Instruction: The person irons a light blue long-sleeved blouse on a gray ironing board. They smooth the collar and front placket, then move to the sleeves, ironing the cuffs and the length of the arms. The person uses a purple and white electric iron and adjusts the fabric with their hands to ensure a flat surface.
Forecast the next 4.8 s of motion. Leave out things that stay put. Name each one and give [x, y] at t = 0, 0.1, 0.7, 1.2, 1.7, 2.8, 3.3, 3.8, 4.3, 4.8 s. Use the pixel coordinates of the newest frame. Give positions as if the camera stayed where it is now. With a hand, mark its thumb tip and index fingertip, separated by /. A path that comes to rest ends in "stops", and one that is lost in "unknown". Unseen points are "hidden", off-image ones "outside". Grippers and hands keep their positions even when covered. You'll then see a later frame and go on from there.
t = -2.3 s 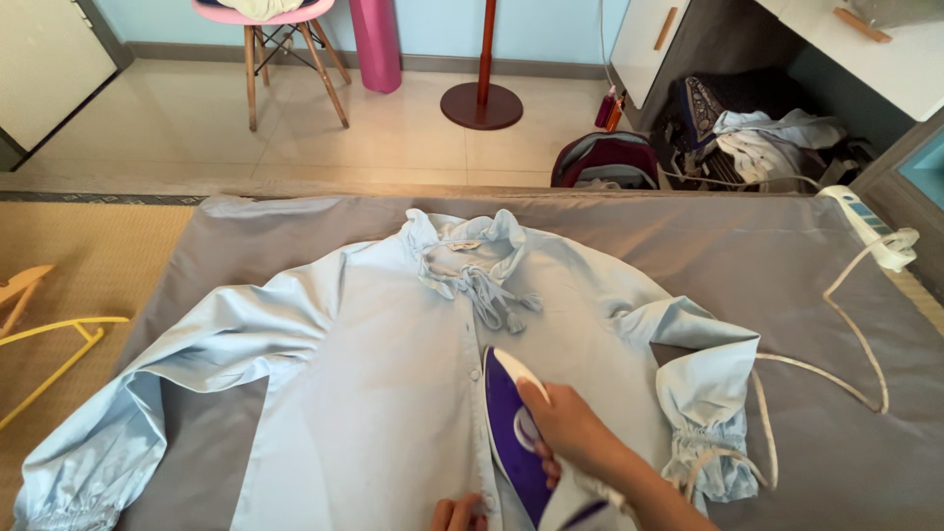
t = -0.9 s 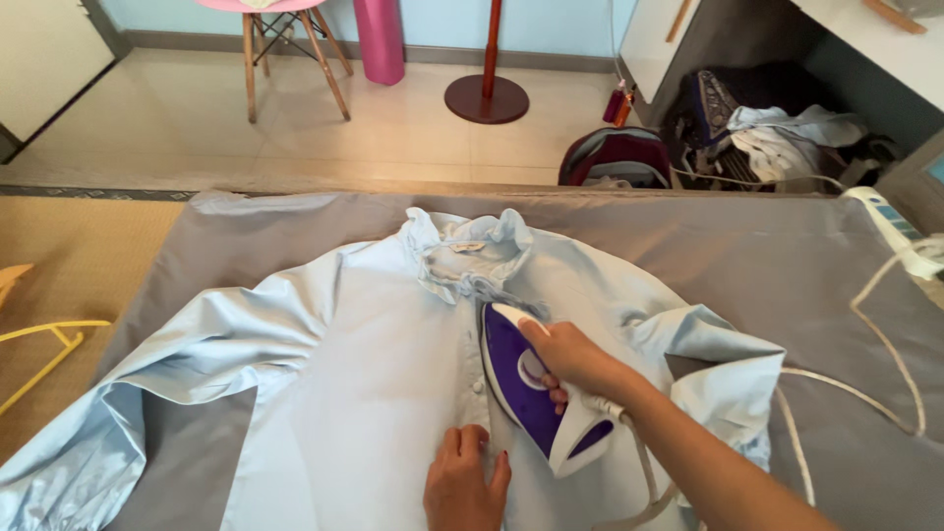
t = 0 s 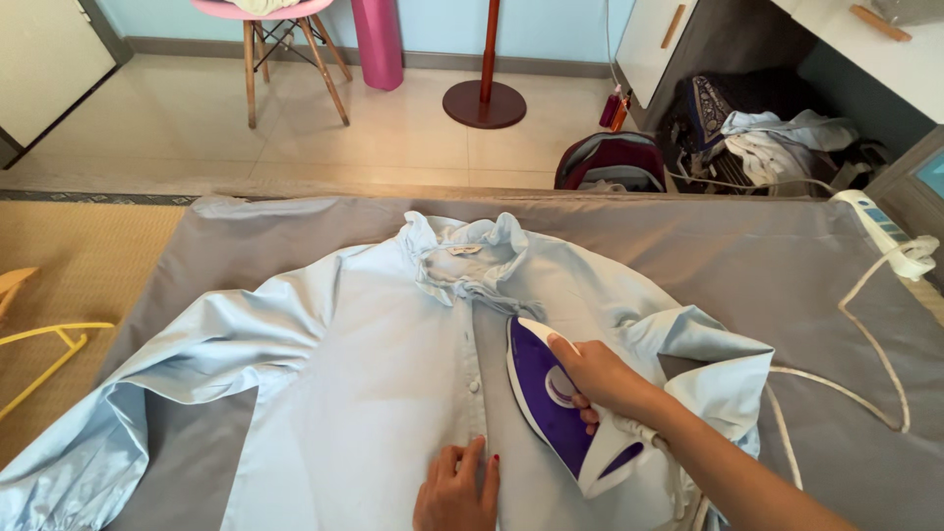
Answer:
purple and white electric iron: [569, 404] [577, 410] [592, 392] [577, 339] [566, 303] [566, 335] [577, 357] [599, 362] [569, 305] [578, 391]
light blue long-sleeved blouse: [435, 383] [438, 389] [428, 392] [422, 365] [433, 343] [438, 351] [427, 354] [435, 357] [428, 351] [442, 365]
left hand: [492, 463]/[480, 436] [490, 461]/[479, 437] [484, 497]/[473, 453] [493, 371]/[485, 346] [502, 271]/[502, 255] [490, 338]/[496, 314] [462, 350]/[485, 333] [490, 354]/[504, 347] [486, 326]/[500, 318] [502, 404]/[508, 368]
right hand: [553, 339]/[559, 381] [562, 344]/[568, 387] [577, 328]/[586, 373] [565, 277]/[576, 318] [551, 245]/[555, 277] [553, 276]/[560, 313] [561, 295]/[566, 333] [586, 303]/[591, 343] [560, 249]/[565, 284] [565, 328]/[574, 375]

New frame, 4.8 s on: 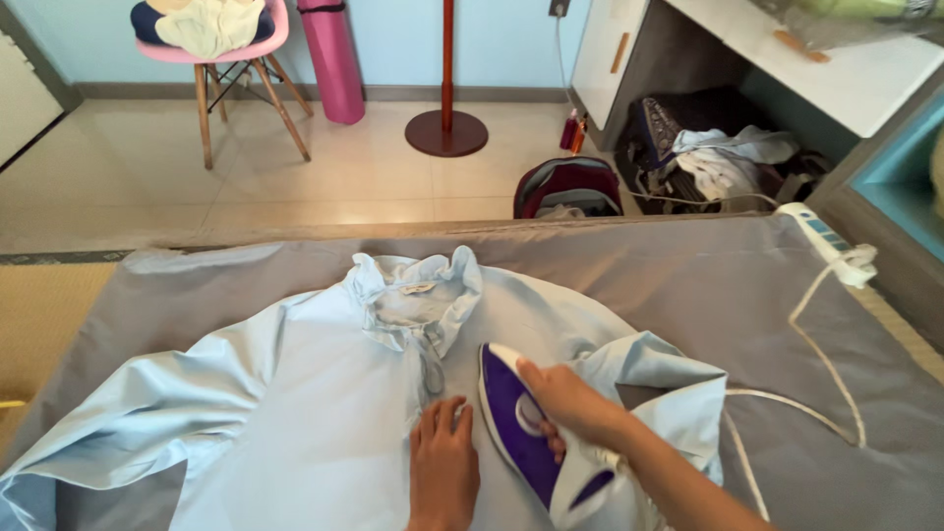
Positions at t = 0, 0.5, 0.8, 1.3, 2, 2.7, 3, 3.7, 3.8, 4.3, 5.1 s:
purple and white electric iron: [540, 431] [621, 493] [627, 501] [552, 505] [580, 468] stops
light blue long-sleeved blouse: [395, 410] [403, 418] [403, 422] [399, 420] [407, 405] [450, 385] [451, 382] [456, 369] [448, 363] [486, 374] [461, 370]
left hand: [463, 448]/[467, 408] [501, 507]/[506, 478] [492, 526]/[504, 495] [462, 516]/[473, 479] [499, 368]/[512, 349] [618, 364]/[609, 334] [612, 356]/[622, 331] [577, 329]/[589, 326] [566, 315]/[594, 300] [509, 302]/[511, 296] [531, 303]/[535, 300]
right hand: [523, 362]/[535, 413] [620, 436]/[630, 492] [619, 441]/[638, 497] [542, 455]/[552, 509] [726, 442]/[719, 440] [718, 429]/[715, 420] [770, 402]/[755, 383] [787, 411]/[756, 369] [789, 413]/[765, 380] [835, 330]/[837, 307] [738, 353]/[727, 328]

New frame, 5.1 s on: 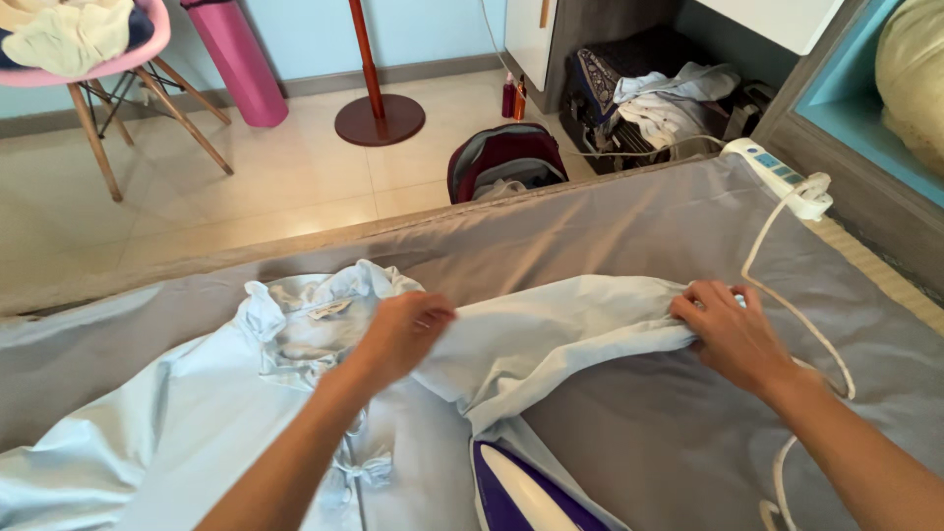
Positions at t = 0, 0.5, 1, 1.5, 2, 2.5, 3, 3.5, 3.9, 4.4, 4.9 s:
purple and white electric iron: [528, 494] [528, 494] [511, 498] [602, 486] [652, 375] [741, 435] [683, 379] [698, 477] stops
light blue long-sleeved blouse: [369, 420] [354, 424] [366, 420] [365, 423] [367, 423] [374, 421] [371, 422] [351, 437] [326, 464] [292, 512] outside
left hand: [448, 322]/[454, 316] [539, 437]/[541, 435] [422, 332]/[427, 314] [429, 321]/[421, 336] [439, 298]/[432, 300] [424, 297]/[410, 298] [411, 312]/[387, 323] [400, 325]/[390, 323] [369, 374]/[351, 370] outside/[195, 512] outside
right hand: [692, 336]/[676, 311] [761, 369]/[771, 314] [529, 522]/outside [619, 471]/[609, 462] [615, 311]/[603, 323] [709, 372]/[689, 363] [659, 318]/[644, 333] [684, 397]/[659, 397] [651, 340]/[616, 296] [597, 294]/[591, 276] [602, 324]/[599, 314]

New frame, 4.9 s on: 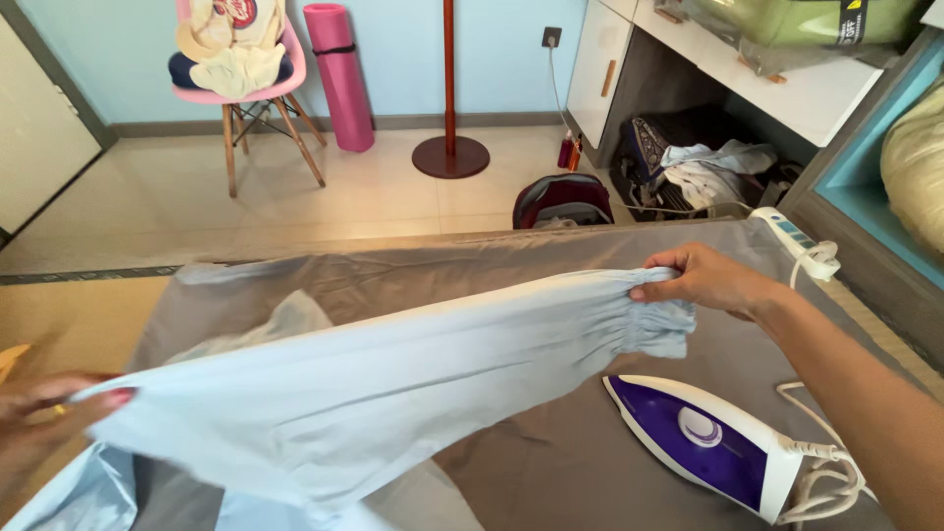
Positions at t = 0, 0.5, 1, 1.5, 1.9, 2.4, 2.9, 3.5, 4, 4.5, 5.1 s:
purple and white electric iron: [702, 440] [702, 440] [702, 440] [702, 440] [702, 440] [702, 440] [698, 425] [477, 414] [508, 397] [504, 386] [500, 384]
light blue long-sleeved blouse: [339, 420] [294, 446] [310, 436] [311, 433] [306, 435] [288, 441] [275, 448] [266, 444] [271, 442] [281, 430] [287, 428]
left hand: [157, 407]/[143, 401] [159, 398]/[148, 402] [284, 363]/[271, 364] [418, 481]/[422, 454] [400, 478]/[414, 448] [395, 492]/[407, 455] [375, 483]/[377, 473] [370, 480]/[375, 468] [376, 454]/[373, 454] [434, 381]/[437, 379] [434, 373]/[436, 368]
right hand: [636, 298]/[634, 295] [609, 286]/[605, 277] [603, 294]/[610, 282] [643, 354]/[669, 363] [606, 322]/[623, 304] [631, 337]/[653, 332] [663, 397]/[690, 410] [443, 418]/[490, 392] [487, 401]/[531, 376] [488, 398]/[524, 370] [487, 397]/[524, 368]

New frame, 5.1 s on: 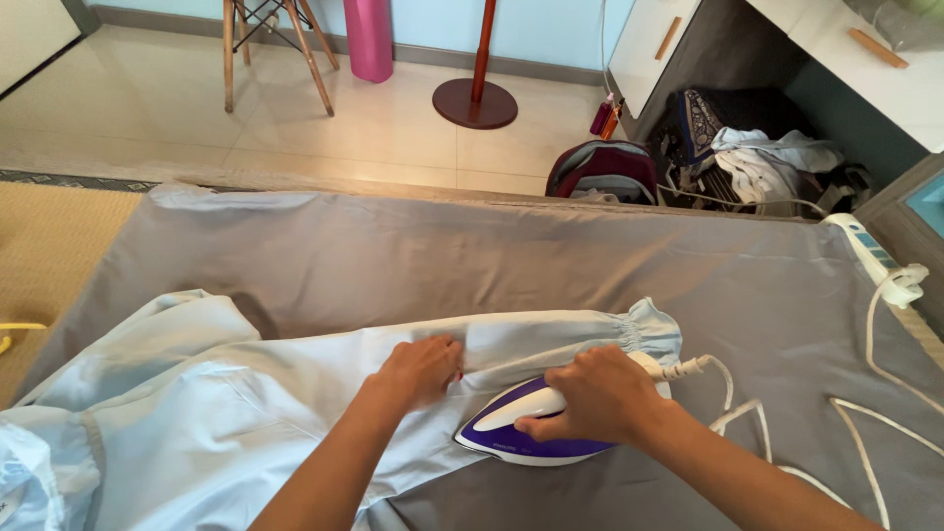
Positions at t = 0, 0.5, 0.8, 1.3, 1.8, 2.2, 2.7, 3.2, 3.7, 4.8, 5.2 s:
purple and white electric iron: [543, 417] [533, 405] [516, 396] [482, 431] [453, 391] [451, 382] [432, 443] [376, 404] [409, 444] [383, 419] [360, 389]
light blue long-sleeved blouse: [258, 428] [259, 420] [250, 418] [252, 415] [237, 405] [263, 427] [236, 438] [232, 446] [226, 455] [234, 455] [226, 457]
left hand: [449, 377]/[452, 370] [434, 346]/[434, 331] [418, 325]/[415, 319] [412, 307]/[413, 304] [405, 296]/[399, 295] [324, 330]/[312, 334] [297, 321]/[281, 323] [227, 336]/[215, 347] [218, 329]/[207, 330] [284, 376]/[276, 339] [282, 372]/[265, 339]
right hand: [524, 433]/[574, 398] [509, 413]/[558, 385] [493, 397]/[540, 374] [459, 449]/[516, 415] [421, 390]/[480, 372] [411, 375]/[465, 357] [395, 447]/[457, 421] [329, 386]/[389, 377] [357, 425]/[419, 414] [333, 388]/[388, 382] [304, 355]/[357, 354]

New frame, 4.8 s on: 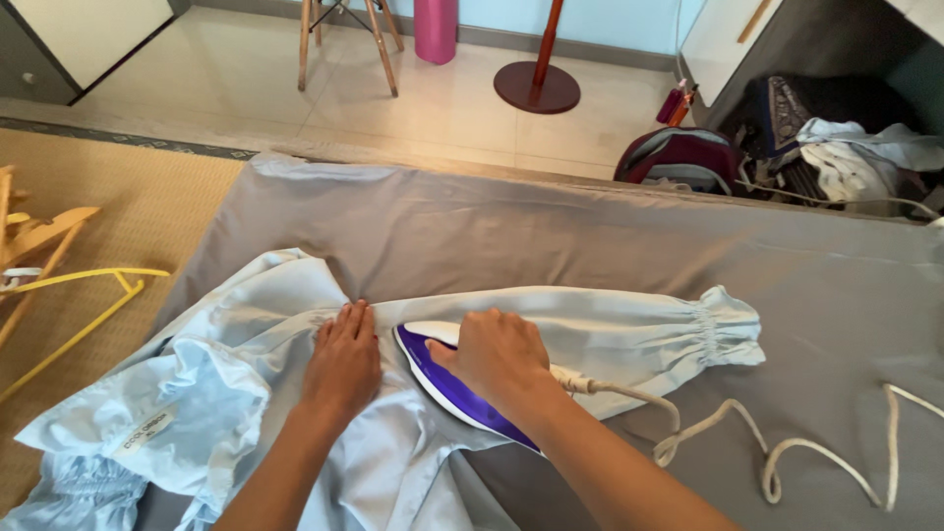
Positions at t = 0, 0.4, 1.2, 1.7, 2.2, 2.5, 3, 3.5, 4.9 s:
purple and white electric iron: [472, 381] [450, 353] [560, 342] [564, 365] [522, 430] [477, 397] [535, 386] [617, 362] [626, 406]
light blue long-sleeved blouse: [332, 406] [327, 407] [346, 404] [353, 400] [337, 404] stops
left hand: [374, 340]/[365, 308] [373, 336]/[358, 306] [372, 349]/[357, 317] [372, 350]/[357, 319] [367, 353]/[352, 320] [372, 353]/[364, 318] [369, 353]/[362, 321] [369, 356]/[362, 320] [441, 455]/[445, 444]
right hand: [429, 350]/[475, 349] [402, 320]/[445, 322] [524, 297]/[561, 307] [526, 322]/[564, 330] [484, 385]/[522, 400] [441, 351]/[447, 322] [499, 338]/[511, 313] [588, 314]/[602, 295] [582, 381]/[624, 374]

